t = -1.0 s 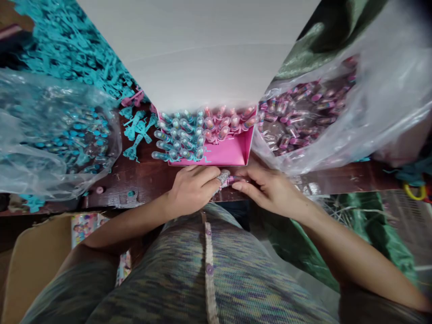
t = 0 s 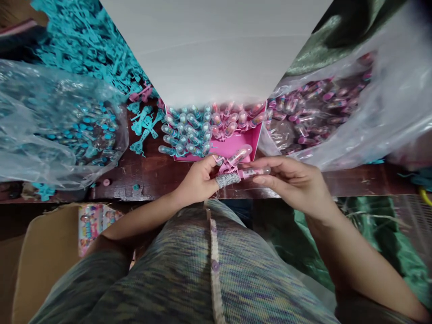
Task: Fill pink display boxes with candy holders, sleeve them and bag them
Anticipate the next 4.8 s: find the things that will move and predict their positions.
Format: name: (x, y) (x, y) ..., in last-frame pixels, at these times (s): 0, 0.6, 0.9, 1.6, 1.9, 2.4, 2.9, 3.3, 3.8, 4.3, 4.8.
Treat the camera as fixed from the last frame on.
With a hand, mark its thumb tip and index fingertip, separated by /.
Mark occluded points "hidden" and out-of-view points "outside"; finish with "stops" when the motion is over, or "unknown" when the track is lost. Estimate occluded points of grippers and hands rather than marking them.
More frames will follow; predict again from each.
pink plastic candy holders: (228, 168) (227, 166) (240, 162) (230, 135) (229, 130) hidden hidden hidden hidden hidden hidden
pink plastic candy holders: (141, 95) (141, 95) (141, 95) (141, 95) (141, 95) (143, 111) (145, 134) (222, 156) (228, 167) (240, 172) (221, 173)
clear candy tube with pink cap: (240, 155) (247, 160) (260, 158) (231, 129) hidden hidden hidden hidden hidden hidden hidden
clear candy tube with pink cap: (255, 172) (252, 167) (264, 163) (248, 131) hidden hidden hidden hidden hidden hidden hidden
clear candy tube with pink cap: hidden hidden hidden hidden hidden hidden (297, 121) (253, 159) (256, 166) (251, 173) (232, 161)
left hand: (241, 178)/(232, 171) (229, 170)/(226, 165) (231, 163)/(232, 156) (213, 133)/(215, 138) (194, 123)/(200, 123) unknown
right hand: (250, 182)/(246, 168) (250, 175)/(250, 162) (250, 170)/(250, 150) (245, 137)/(251, 129) (241, 138)/(246, 134) (308, 123)/(311, 116) (290, 124)/(287, 114) (250, 162)/(246, 149) (259, 170)/(256, 156) (266, 168)/(261, 183) (286, 127)/(291, 130)

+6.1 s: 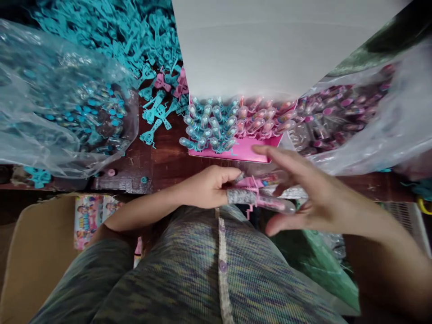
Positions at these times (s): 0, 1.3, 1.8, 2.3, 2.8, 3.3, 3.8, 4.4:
pink plastic candy holders: (250, 189) (239, 141) (245, 144) stops
pink plastic candy holders: (161, 82) (160, 79) (121, 51) (255, 157) (251, 179) (253, 186) (245, 178) (242, 178)
clear candy tube with pink cap: (269, 181) hidden (245, 143) stops
clear candy tube with pink cap: (277, 204) hidden (261, 143) stops
clear candy tube with pink cap: hidden hidden hidden (281, 162) (264, 178) (270, 187) (257, 168) (260, 170)
clear candy tube with pink cap: hidden hidden hidden hidden hidden hidden (335, 134) (263, 185)
left hand: (247, 194)/(238, 194) (164, 79)/(151, 74) (139, 61)/(109, 30) (240, 168)/(251, 158) (241, 176)/(243, 179) (239, 184)/(249, 181) (254, 188)/(247, 176) (243, 184)/(239, 183)
right hand: (271, 227)/(275, 146) (242, 144)/(241, 143) (318, 116)/(326, 112) (294, 167)/(292, 152) (272, 183)/(259, 173) (269, 203)/(263, 181) (322, 140)/(324, 141) (267, 193)/(260, 187)

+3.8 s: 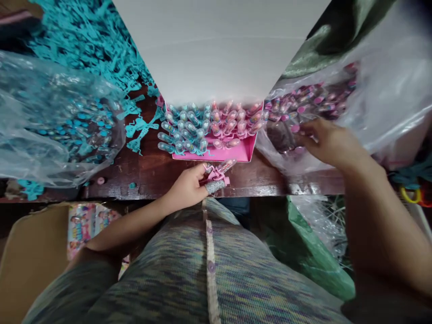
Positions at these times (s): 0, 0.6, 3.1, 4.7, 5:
pink plastic candy holders: hidden hidden (113, 103) (216, 176) (227, 172)
clear candy tube with pink cap: (301, 130) (232, 181) hidden hidden hidden
clear candy tube with pink cap: hidden hidden (290, 111) (235, 170) (248, 163)
left hand: (225, 185)/(220, 174) (215, 182)/(212, 181) (123, 113)/(120, 113) (220, 182)/(217, 177) (229, 178)/(225, 175)
right hand: (290, 135)/(295, 137) (235, 188)/(230, 182) (278, 118)/(279, 105) unknown

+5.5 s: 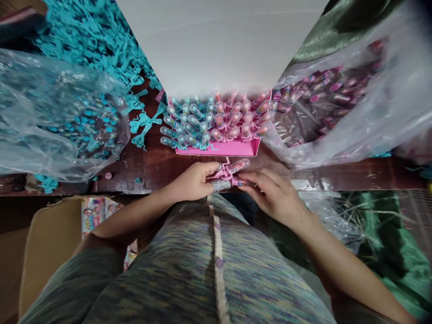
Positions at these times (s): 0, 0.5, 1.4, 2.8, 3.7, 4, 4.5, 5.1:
pink plastic candy holders: (224, 174) (223, 172) (216, 187) (213, 191) (218, 146) (215, 139) (214, 142) hidden
pink plastic candy holders: hidden hidden hidden hidden hidden (148, 86) (167, 84) (108, 60)
clear candy tube with pink cap: (240, 166) (238, 164) (226, 181) (228, 187) hidden hidden hidden hidden
clear candy tube with pink cap: (243, 183) (240, 178) (235, 198) (228, 202) (237, 154) (228, 141) hidden hidden
left hand: (230, 188)/(232, 182) (227, 180)/(225, 178) (215, 201)/(219, 185) (218, 205)/(218, 195) (194, 144)/(201, 148) (198, 145)/(205, 147) (168, 89)/(151, 76) (124, 76)/(117, 69)
right hand: (240, 189)/(238, 177) (241, 183)/(241, 184) (233, 185)/(218, 175) (233, 196)/(226, 185) (232, 156)/(235, 151) (227, 145)/(236, 141) (228, 142)/(227, 141) (304, 94)/(305, 87)

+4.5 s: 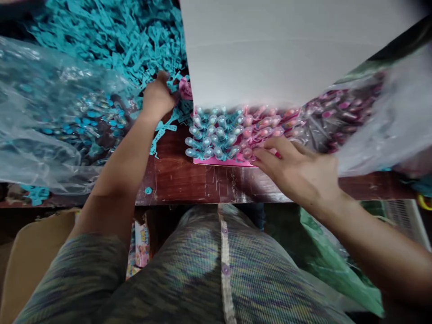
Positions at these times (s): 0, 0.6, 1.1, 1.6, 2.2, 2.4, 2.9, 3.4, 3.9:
pink plastic candy holders: (184, 88) (143, 62) (242, 179) (276, 195) (291, 189) (293, 191) (289, 187) (293, 193) (311, 204)
clear candy tube with pink cap: hidden hidden (327, 132) (292, 183) (298, 183) (300, 182) (293, 172) (303, 183) (321, 190)
clear candy tube with pink cap: hidden hidden hidden hidden hidden (319, 151) (321, 189) (302, 194) (325, 206)
left hand: (185, 94)/(166, 78) (157, 81)/(148, 72) (232, 178)/(228, 183) (259, 196)/(272, 197) (278, 187)/(274, 190) (293, 198)/(281, 191) (293, 194)/(281, 187) (275, 189)/(267, 195) (288, 206)/(284, 203)
right hand: (264, 156)/(258, 154) (338, 112)/(334, 104) (314, 129)/(310, 130) (290, 191)/(285, 178) (338, 161)/(326, 153) (322, 153)/(324, 156) (318, 198)/(333, 180) (306, 196)/(293, 203) (322, 214)/(347, 207)

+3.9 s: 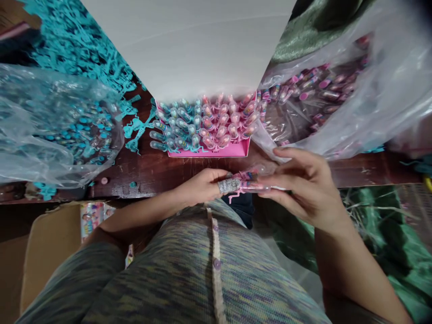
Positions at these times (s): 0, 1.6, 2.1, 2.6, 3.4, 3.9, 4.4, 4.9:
pink display box with printed lid: (205, 125) (205, 125) (205, 125) (209, 114) (215, 123) (216, 125) (212, 127) (211, 128)
left hand: (237, 190)/(236, 188) (133, 131)/(150, 104) (39, 50)/(108, 30) (139, 130)/(134, 127) (148, 140)/(142, 144) unknown
right hand: (261, 194)/(259, 181) (273, 125)/(261, 94) outside/(284, 29) unknown

